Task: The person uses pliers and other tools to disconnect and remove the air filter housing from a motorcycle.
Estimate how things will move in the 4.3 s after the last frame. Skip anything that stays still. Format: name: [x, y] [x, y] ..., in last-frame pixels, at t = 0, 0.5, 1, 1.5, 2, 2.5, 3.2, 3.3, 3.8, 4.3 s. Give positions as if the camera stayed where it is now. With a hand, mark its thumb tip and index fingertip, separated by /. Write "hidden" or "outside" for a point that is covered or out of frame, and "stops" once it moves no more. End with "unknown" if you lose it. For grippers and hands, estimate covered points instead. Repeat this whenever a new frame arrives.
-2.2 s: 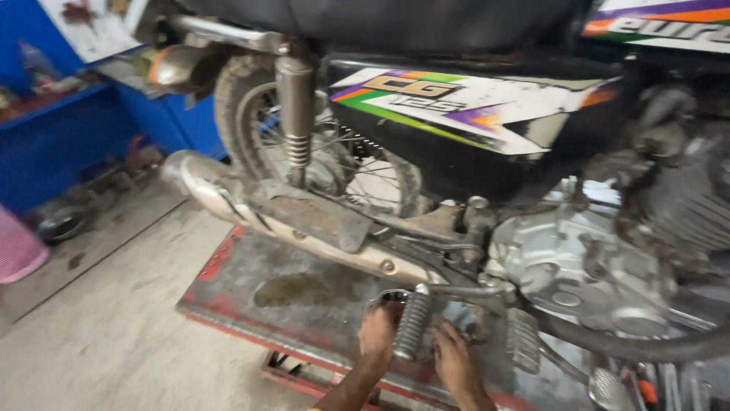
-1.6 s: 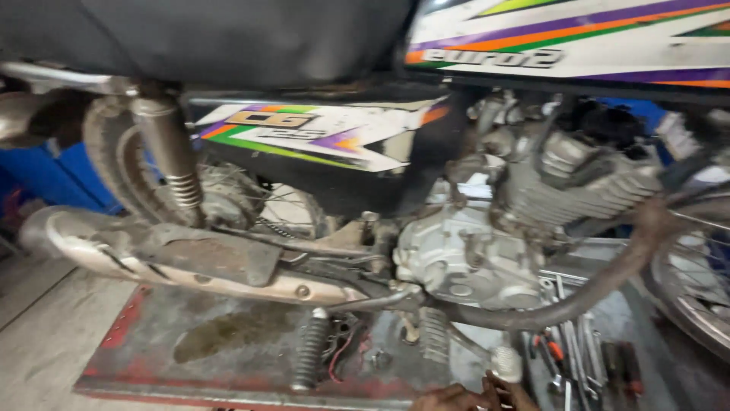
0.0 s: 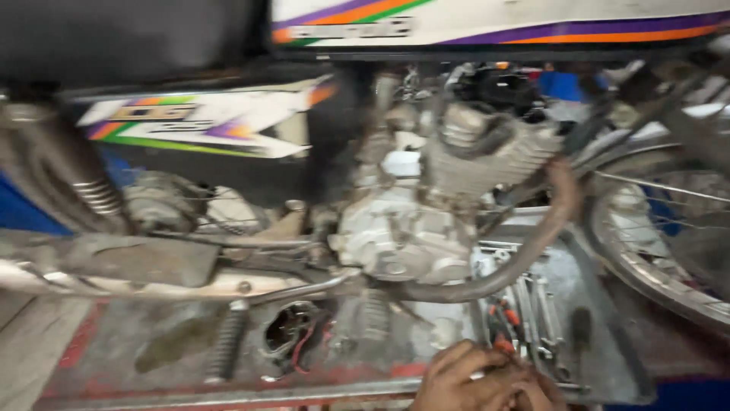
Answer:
screwdriver with black and orange handle: hidden hidden [396, 389] [353, 385] [318, 332] [280, 273] [248, 268] [257, 270] [252, 277] [261, 273]
kick-start lever with rubber grip: [271, 298] [271, 298] [285, 325] [340, 256] [389, 195] [371, 218] stops
left hand: [513, 386]/[519, 374] [211, 400]/[227, 355] [267, 373]/[256, 329] [342, 364]/[360, 296] [384, 233]/[389, 183] [251, 217]/[205, 179] [246, 210]/[216, 178] [231, 209]/[194, 179] [33, 152]/[107, 116] [27, 161]/[117, 102]

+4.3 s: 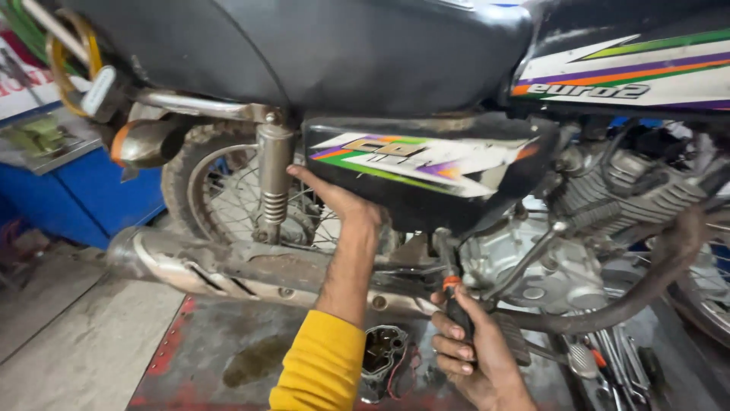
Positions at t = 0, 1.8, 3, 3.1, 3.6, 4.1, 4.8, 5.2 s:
black CG 125 side cover: [428, 166] [279, 407] [237, 345] stops
screwdriver with black and orange handle: [452, 283] [355, 402] outside outside [614, 396] [659, 376] stops
T-handle socket wrench: hidden hidden hidden hidden [625, 389] [625, 389] outside [514, 334]
left hand: [292, 171]/[341, 129] outside [509, 400]/[512, 403] [547, 408]/[549, 406] [604, 399]/[604, 398] [578, 394]/[579, 397] outside/[681, 385] [529, 336]/[543, 341]
right hand: [456, 290]/[434, 299] [327, 406]/[338, 404] outside/[532, 393] outside/[570, 397] [681, 378]/[685, 363] [624, 359]/[628, 356] outside outside/[512, 403]

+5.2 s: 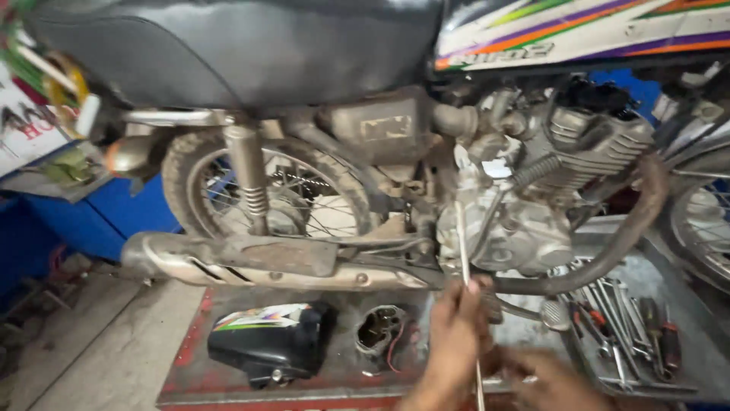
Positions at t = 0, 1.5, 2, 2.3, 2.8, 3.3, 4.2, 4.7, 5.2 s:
T-handle socket wrench: [468, 285] [415, 227] [400, 193] [408, 183] [416, 214] [419, 212] [437, 214] [417, 215] [426, 206]
left hand: [477, 285]/[492, 288] [520, 322]/[533, 290] [560, 274]/[531, 288] [581, 246]/[581, 282] [374, 201]/[392, 218] [453, 218]/[459, 247] [465, 220]/[471, 237] [459, 212]/[456, 232] [462, 207]/[480, 222]
right hand: [503, 364]/[484, 354] [454, 253]/[445, 262] [494, 286]/[418, 302] [488, 278]/[421, 306] [448, 278]/[441, 259] [442, 158]/[451, 159] [552, 316]/[521, 283] [478, 346]/[511, 270] [451, 309]/[473, 233]

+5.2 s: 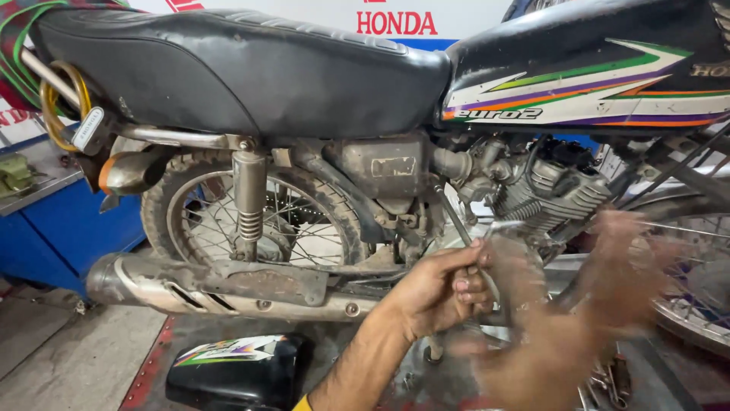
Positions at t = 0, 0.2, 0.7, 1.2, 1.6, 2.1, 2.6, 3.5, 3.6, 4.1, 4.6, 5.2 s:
T-handle socket wrench: [469, 245] [477, 253] [485, 259] [483, 254] [466, 254] [475, 269] [406, 282] [300, 229] [285, 224] [283, 209] [242, 181] [232, 199]
left hand: [480, 245]/[495, 259] [479, 237]/[481, 256] [485, 244]/[491, 260] [480, 232]/[483, 248] [438, 176]/[440, 183] [432, 191]/[443, 193] [357, 223]/[381, 228] [319, 159]/[320, 178] [318, 157]/[308, 173] [267, 148]/[307, 178] [222, 190]/[234, 230] [218, 205]/[244, 252]
right hand: [487, 340]/[501, 270] [479, 355]/[500, 326] [515, 339]/[547, 305] [502, 316]/[534, 282] [479, 308]/[488, 272] [517, 354]/[500, 327] [458, 354]/[444, 325] [306, 227]/[245, 236] [276, 255]/[223, 248] [294, 234]/[259, 276] [313, 262]/[295, 282] [210, 280]/[282, 240]

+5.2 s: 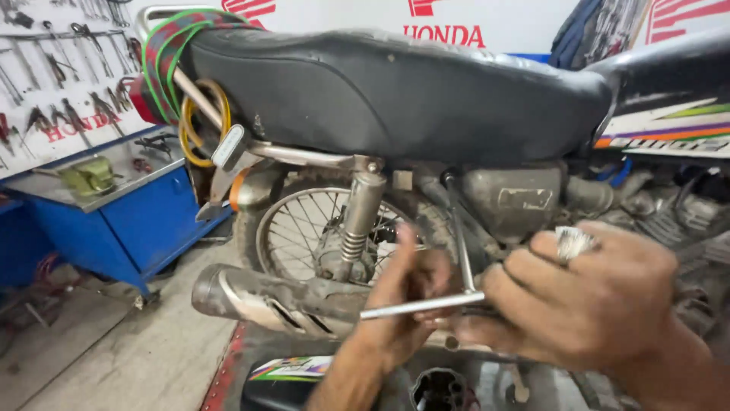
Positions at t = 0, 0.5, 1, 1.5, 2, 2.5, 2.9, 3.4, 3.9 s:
T-handle socket wrench: [462, 245] [511, 250] [491, 278] [500, 261] [498, 274] [504, 267] [473, 253] [488, 265] [544, 317]
left hand: [408, 243]/[439, 298] [508, 235]/[517, 250] [510, 244]/[522, 254] [498, 233]/[498, 252] [494, 238]/[494, 259] [496, 230]/[500, 251] [441, 214]/[456, 215] [448, 199]/[447, 180] [460, 202]/[452, 187]
right hand: [459, 343]/[522, 298] [331, 380]/[343, 340] [434, 353]/[450, 278] outside/[503, 327] [532, 372]/[552, 283] [531, 352]/[529, 337] [475, 323]/[469, 275] [500, 319]/[505, 281] [583, 361]/[574, 320]

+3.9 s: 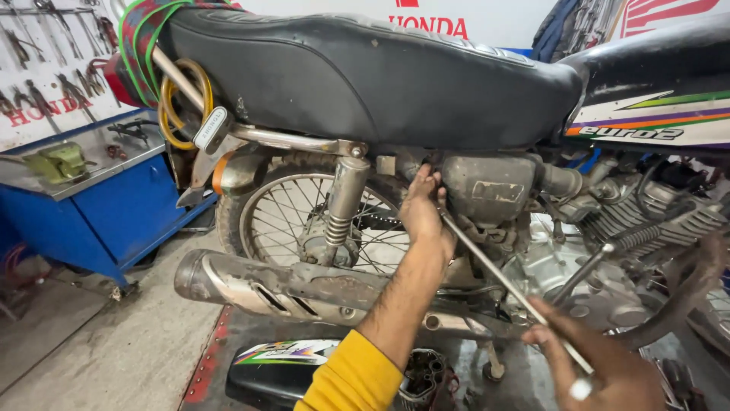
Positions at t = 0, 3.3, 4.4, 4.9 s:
T-handle socket wrench: [508, 285] hidden outside hidden
dusty air filter housing cover: [490, 187] outside outside outside
left hand: [435, 182]/[428, 169] [358, 394]/[369, 387] outside outside

